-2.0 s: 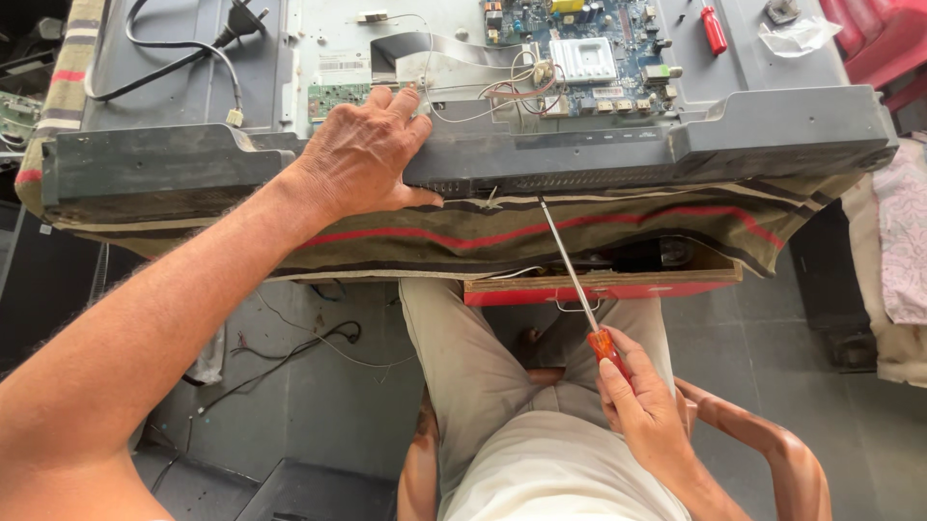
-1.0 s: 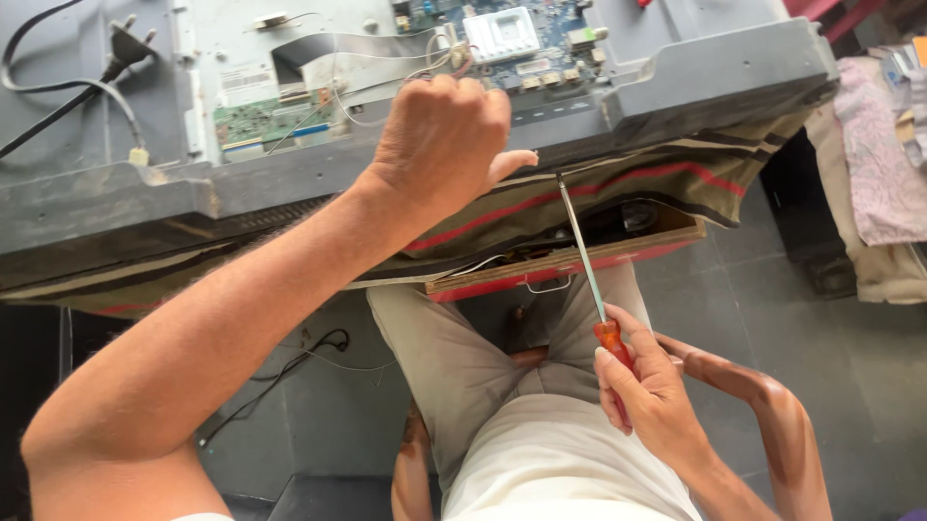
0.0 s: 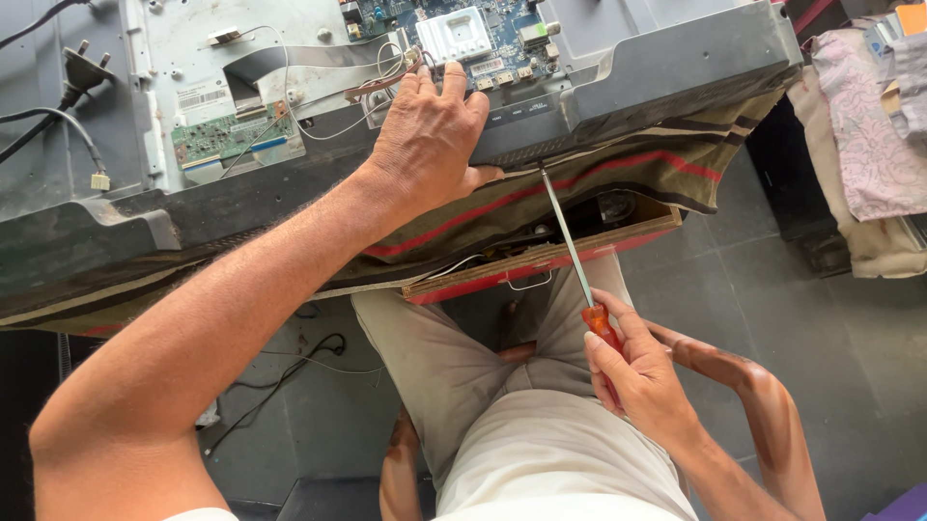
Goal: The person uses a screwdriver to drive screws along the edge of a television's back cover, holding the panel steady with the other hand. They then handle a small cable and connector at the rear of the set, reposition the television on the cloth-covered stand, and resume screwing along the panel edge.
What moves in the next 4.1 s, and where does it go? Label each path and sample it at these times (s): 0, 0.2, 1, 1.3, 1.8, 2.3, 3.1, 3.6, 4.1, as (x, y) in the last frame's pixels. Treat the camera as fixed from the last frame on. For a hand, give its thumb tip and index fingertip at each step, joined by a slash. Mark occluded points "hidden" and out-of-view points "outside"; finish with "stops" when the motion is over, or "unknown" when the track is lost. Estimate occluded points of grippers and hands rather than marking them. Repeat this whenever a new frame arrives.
long screwdriver with orange-red handle: (588, 294) (588, 293) (606, 304) (856, 76) (655, 301) (629, 287) (638, 284) (650, 277) (666, 276)
left hand: (492, 177)/(458, 109) (495, 175)/(464, 104) (492, 178)/(459, 111) (495, 177)/(459, 109) (566, 129)/(504, 86) (601, 146)/(574, 71) (617, 133)/(620, 33) unknown
right hand: (593, 343)/(588, 294) (594, 342)/(587, 295) (640, 362)/(629, 305) (859, 164)/(852, 101) (673, 343)/(656, 310) (647, 336)/(632, 304) (659, 324)/(640, 294) (665, 325)/(655, 284) (690, 313)/(667, 278)

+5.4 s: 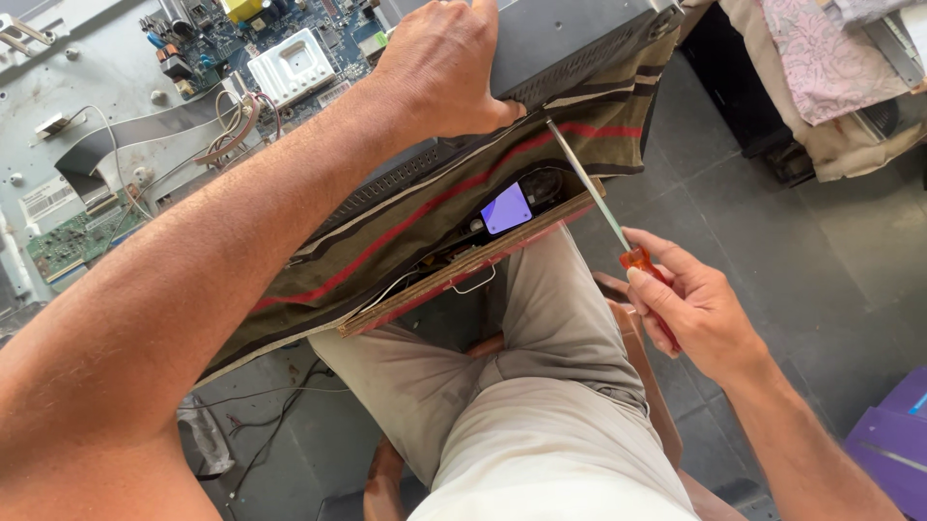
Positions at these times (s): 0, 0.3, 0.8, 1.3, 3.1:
long screwdriver with orange-red handle: (620, 237) (625, 234) (637, 229) (633, 228) (509, 286)
left hand: (510, 110)/(476, 25) (510, 109)/(474, 27) (527, 103)/(500, 10) (524, 103)/(499, 9) (539, 92)/(504, 63)
right hand: (638, 279)/(624, 239) (645, 272)/(625, 235) (653, 269)/(635, 230) (650, 265)/(629, 227) (532, 335)/(519, 289)

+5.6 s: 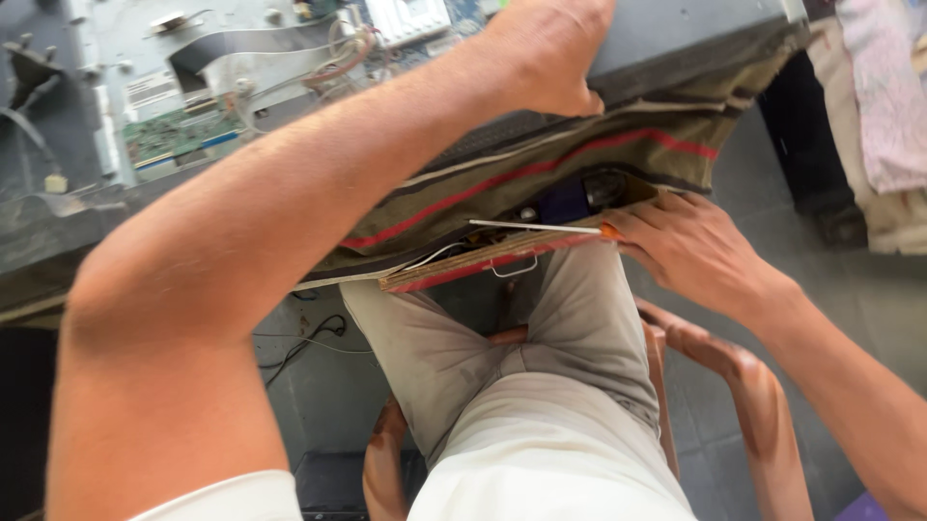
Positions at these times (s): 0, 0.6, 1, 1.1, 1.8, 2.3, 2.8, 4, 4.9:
long screwdriver with orange-red handle: (594, 230) (539, 188) stops
small green sensor board on a white cable: hidden hidden hidden hidden (377, 185) (380, 218) stops
left hand: (596, 104)/(594, 13) (606, 95)/(613, 2) (575, 94)/outside (509, 93)/(471, 5) (385, 192)/(366, 185) (381, 226)/(375, 201) (389, 228)/(382, 202) (378, 229)/(375, 203) (354, 236)/(366, 218)
right hand: (624, 251)/(613, 223) (641, 88)/outside (641, 86)/outside (639, 86)/outside (627, 80)/outside (396, 207)/(393, 208) (389, 213)/(389, 215) (390, 216)/(385, 218) (398, 218)/(394, 217)

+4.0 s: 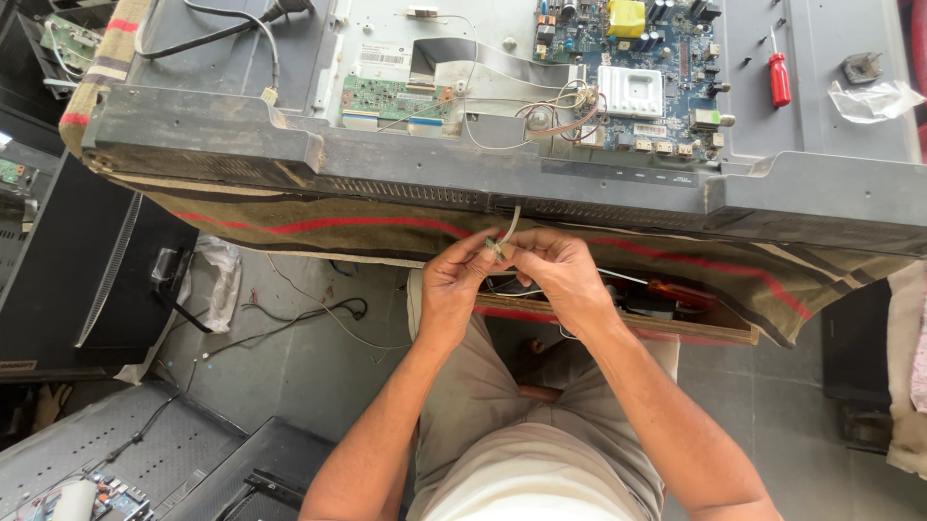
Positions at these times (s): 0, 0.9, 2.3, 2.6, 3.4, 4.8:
left hand: (491, 254)/(496, 231) (467, 251)/(481, 240) (499, 264)/(496, 234) (499, 265)/(490, 233) (501, 263)/(497, 231) (499, 260)/(496, 250)
right hand: (510, 249)/(500, 248) (511, 253)/(506, 250) (506, 251)/(504, 253) (519, 245)/(510, 241) (512, 247)/(504, 239) (561, 214)/(574, 171)

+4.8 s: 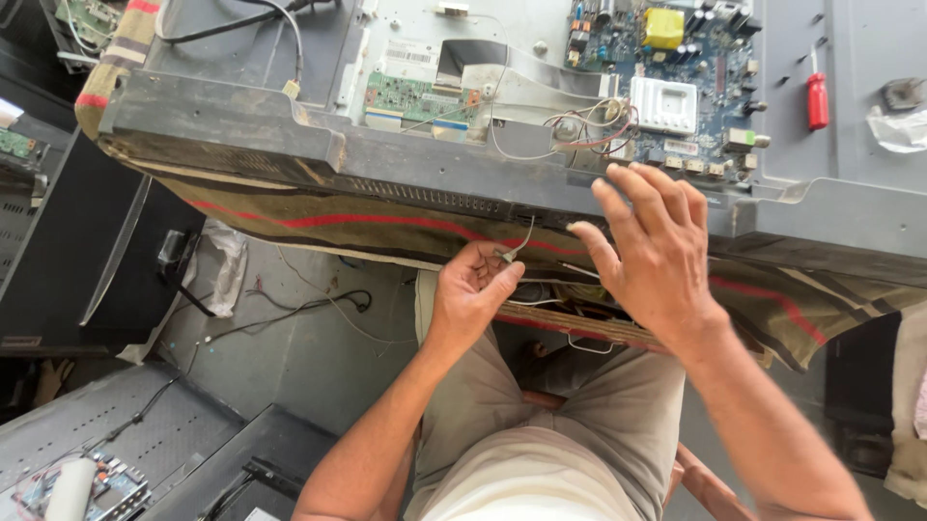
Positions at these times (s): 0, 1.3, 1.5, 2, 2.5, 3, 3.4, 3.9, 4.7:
grey television back cover panel: (533, 187) (536, 188) (536, 187) (528, 183) (576, 210) (522, 164) (527, 155) (559, 180) (561, 190)
left hand: (515, 269)/(512, 258) (369, 208)/(342, 114) (350, 205)/(318, 127) (300, 187)/(268, 82) (285, 173)/(223, 93) (260, 159)/(185, 57) (257, 147)/(180, 73) (249, 145)/(183, 73) (357, 215)/(333, 95)
right hand: (583, 228)/(600, 186) (597, 242)/(640, 187) (599, 242)/(642, 192) (599, 236)/(627, 166) (393, 205)/(414, 92) (314, 185)/(336, 94) (303, 169)/(343, 110) (358, 188)/(388, 100) (416, 208)/(450, 142)

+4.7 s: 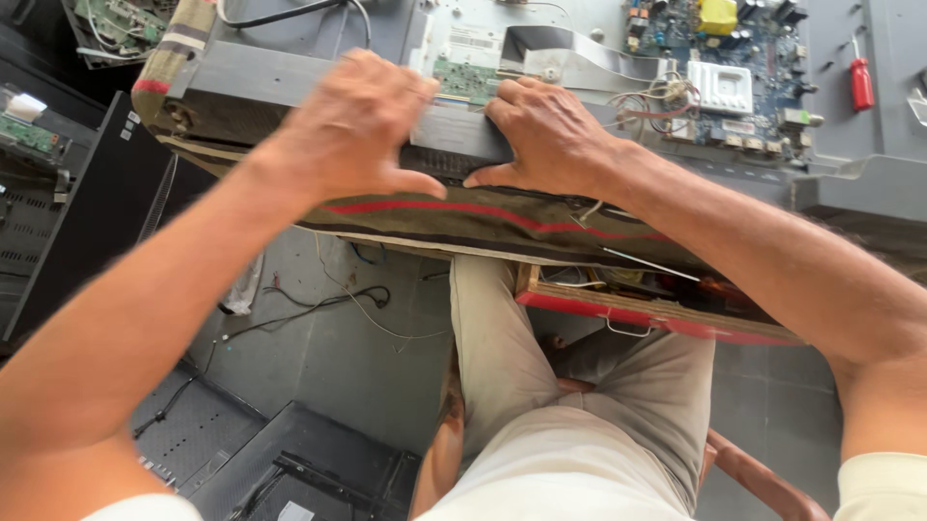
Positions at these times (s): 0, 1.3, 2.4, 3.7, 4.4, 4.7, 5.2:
long screwdriver with orange-red handle: (692, 278) (692, 278) (701, 345) (656, 333) (720, 342) (731, 351) (800, 368)
grey television back cover panel: (623, 166) (611, 177) (599, 170) stops
left hand: (425, 193)/(409, 79) (453, 185)/(416, 120) (469, 176)/(426, 112) (468, 186)/(429, 114) (464, 186)/(421, 114) (496, 196)/(475, 109) (656, 219)/(651, 148)
right hand: (475, 188)/(507, 126) outside (720, 384)/(722, 364) (658, 374)/(667, 328) (722, 382)/(729, 339) (743, 399)/(741, 357) (796, 409)/(801, 373)

